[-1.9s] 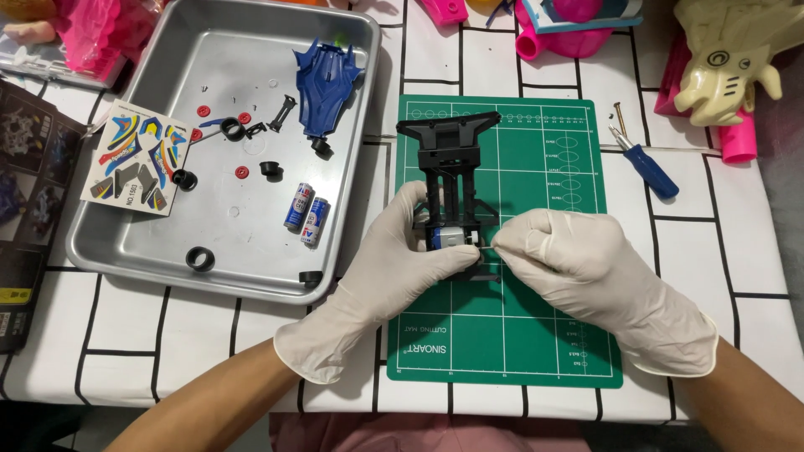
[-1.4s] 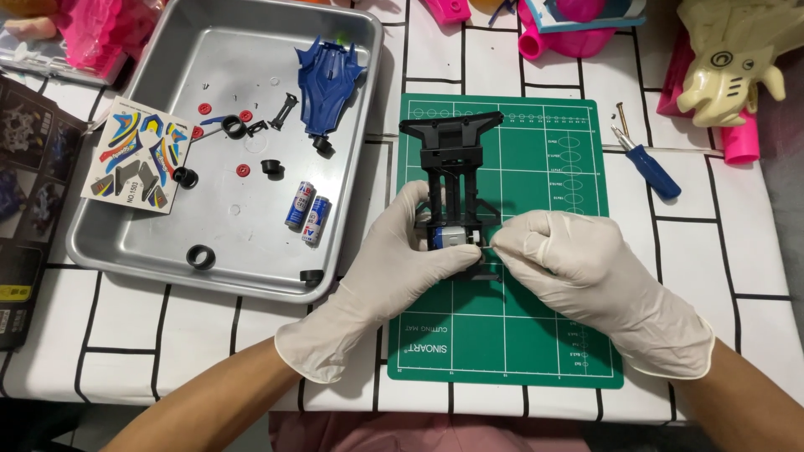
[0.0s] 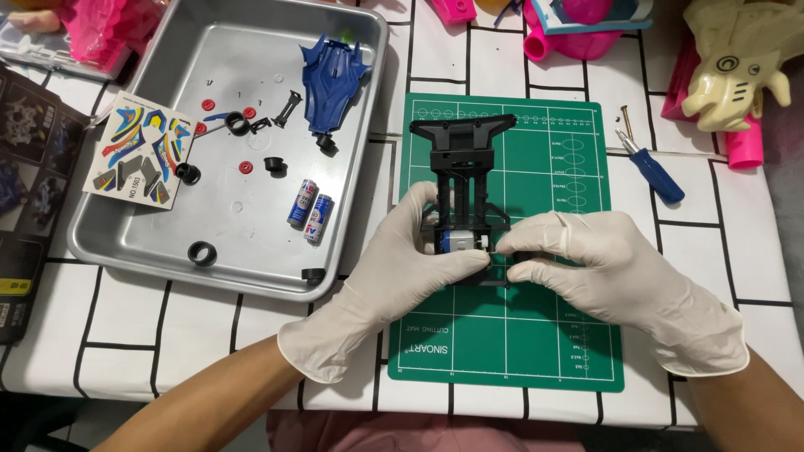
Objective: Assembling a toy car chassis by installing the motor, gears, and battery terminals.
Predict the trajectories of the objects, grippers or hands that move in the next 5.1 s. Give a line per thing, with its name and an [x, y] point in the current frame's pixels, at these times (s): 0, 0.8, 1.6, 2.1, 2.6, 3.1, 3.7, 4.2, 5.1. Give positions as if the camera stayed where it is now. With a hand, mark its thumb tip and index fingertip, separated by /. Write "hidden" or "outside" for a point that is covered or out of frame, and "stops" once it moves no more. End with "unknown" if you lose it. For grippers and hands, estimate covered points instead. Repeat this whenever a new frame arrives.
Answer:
black toy car chassis with motor: [462, 195] [466, 192] [458, 196] [455, 197] [448, 200] [447, 200] [450, 202] [451, 200] [461, 193]
black wheel on a metal axle: [521, 256] [522, 255] [515, 257] [510, 252] [505, 248] [503, 248] [495, 251] [495, 252] [503, 240]
left hand: [487, 259]/[464, 219] [471, 234]/[472, 202] [473, 259]/[465, 213] [473, 257]/[466, 212] [465, 254]/[462, 212] [464, 251]/[460, 214] [470, 252]/[463, 215] [467, 255]/[468, 221] [484, 248]/[474, 201]
right hand: [511, 282]/[503, 249] [511, 280]/[503, 250] [513, 280]/[504, 242] [511, 275]/[501, 238] [509, 271]/[501, 232] [506, 268]/[499, 232] [500, 268]/[497, 233] [500, 271]/[496, 235] [505, 242]/[482, 185]

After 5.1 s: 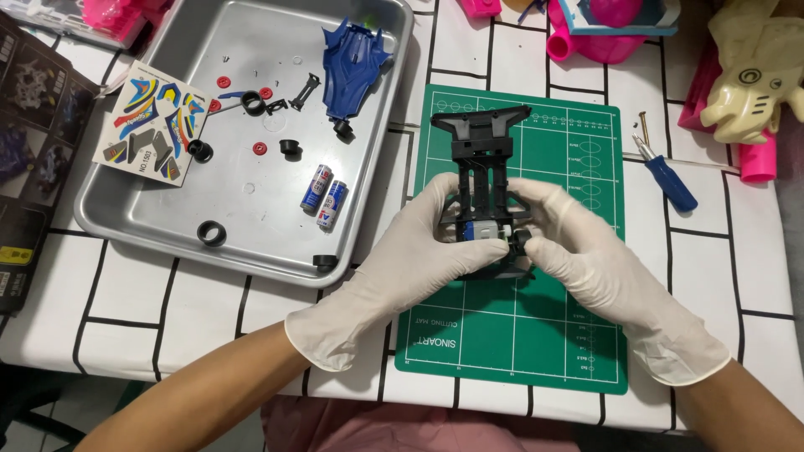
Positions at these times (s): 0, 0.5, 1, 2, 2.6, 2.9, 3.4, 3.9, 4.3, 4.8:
black toy car chassis with motor: [482, 188] [506, 198] [512, 198] [543, 171] [566, 159] [565, 159] [560, 160] [558, 160] [558, 164] [552, 165]
black wheel on a metal axle: [521, 239] [536, 238] [551, 238] [575, 213] [593, 210] [589, 210] [581, 210] [580, 210] [580, 213] [575, 215]
small black wheel hub: [289, 147] [289, 147] [289, 147] [345, 131] [509, 215] [498, 195] [503, 206] [502, 207] [501, 207] [500, 214]
left hand: [505, 244]/[494, 197] [506, 244]/[500, 210] [496, 226]/[516, 201] [363, 148]/[348, 114] [503, 233]/[515, 195] [496, 210]/[502, 185] [499, 222]/[503, 193] [501, 224]/[501, 197] stops
right hand: [528, 239]/[501, 183] [498, 245]/[488, 194] [508, 248]/[498, 189] [533, 208]/[533, 172] [546, 202]/[554, 157] [541, 203]/[554, 156] [536, 202]/[549, 167] [537, 204]/[551, 170] [535, 207]/[554, 168] [530, 206]/[546, 177]

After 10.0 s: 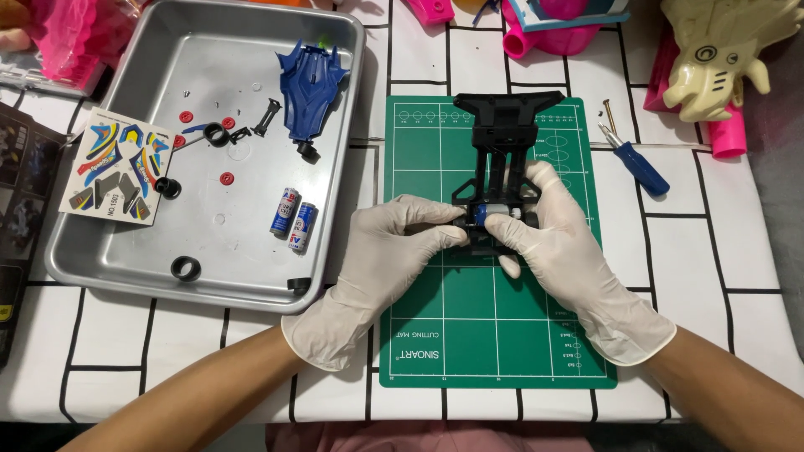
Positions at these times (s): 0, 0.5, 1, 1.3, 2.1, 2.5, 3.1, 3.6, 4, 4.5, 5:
black toy car chassis with motor: [502, 173] [501, 174] [511, 159] [518, 160] [541, 145] [540, 141] [530, 144] [520, 152] [517, 158] stops
black wheel on a metal axle: [530, 218] [528, 219] [541, 206] [544, 208] [560, 195] [560, 190] [558, 194] [552, 201] [551, 204] stops
small black wheel hub: [460, 225] [459, 225] [468, 214] [471, 219] [488, 205] [487, 200] [484, 203] [477, 211] [477, 216] hidden hidden
black rubber tire: [216, 134] [216, 134] [216, 134] [216, 134] [219, 130] [227, 98] [459, 200] [466, 212] [469, 217] stops
left hand: [464, 233]/[458, 216] [464, 235]/[459, 216] [461, 229]/[460, 201] [464, 236]/[461, 207] [228, 141]/[211, 106] [242, 121]/[238, 84] [462, 219]/[459, 177] [466, 228]/[463, 192] [469, 234]/[466, 198] stops

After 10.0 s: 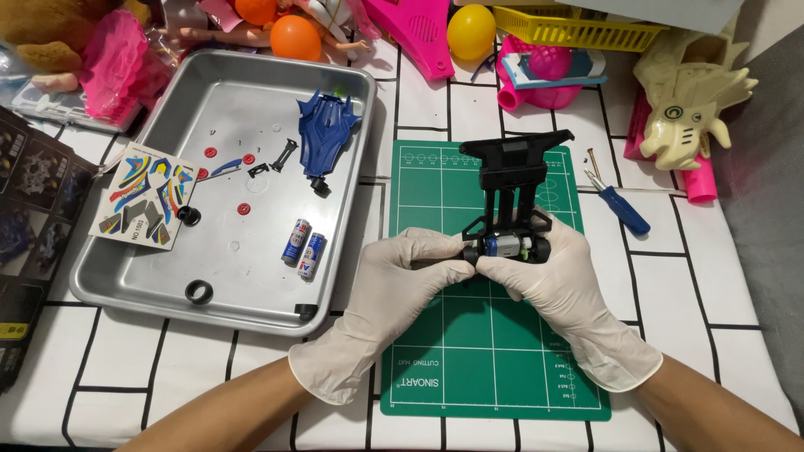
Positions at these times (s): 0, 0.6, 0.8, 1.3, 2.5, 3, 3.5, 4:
black toy car chassis with motor: [510, 205] [516, 200] [517, 200] [517, 201] [513, 197] [502, 199] [487, 192] [485, 196]
black wheel on a metal axle: [540, 250] [545, 245] [545, 245] [544, 246] [543, 240] [533, 241] [513, 245] [512, 247]
black rubber tire: [470, 255] [475, 251] [474, 252] [472, 253] [475, 248] [466, 251] [449, 235] [448, 240]
left hand: [472, 272]/[460, 237] [473, 266]/[468, 233] [474, 266]/[467, 236] [468, 264]/[466, 244] [476, 264]/[468, 236] [469, 264]/[460, 235] [452, 239]/[455, 212] [457, 248]/[454, 217]
right hand: [472, 264]/[490, 231] [478, 260]/[497, 230] [479, 258]/[497, 231] [486, 257]/[496, 223] [472, 257]/[495, 231] [470, 259]/[485, 230] [497, 225]/[480, 198] [501, 230]/[486, 196]

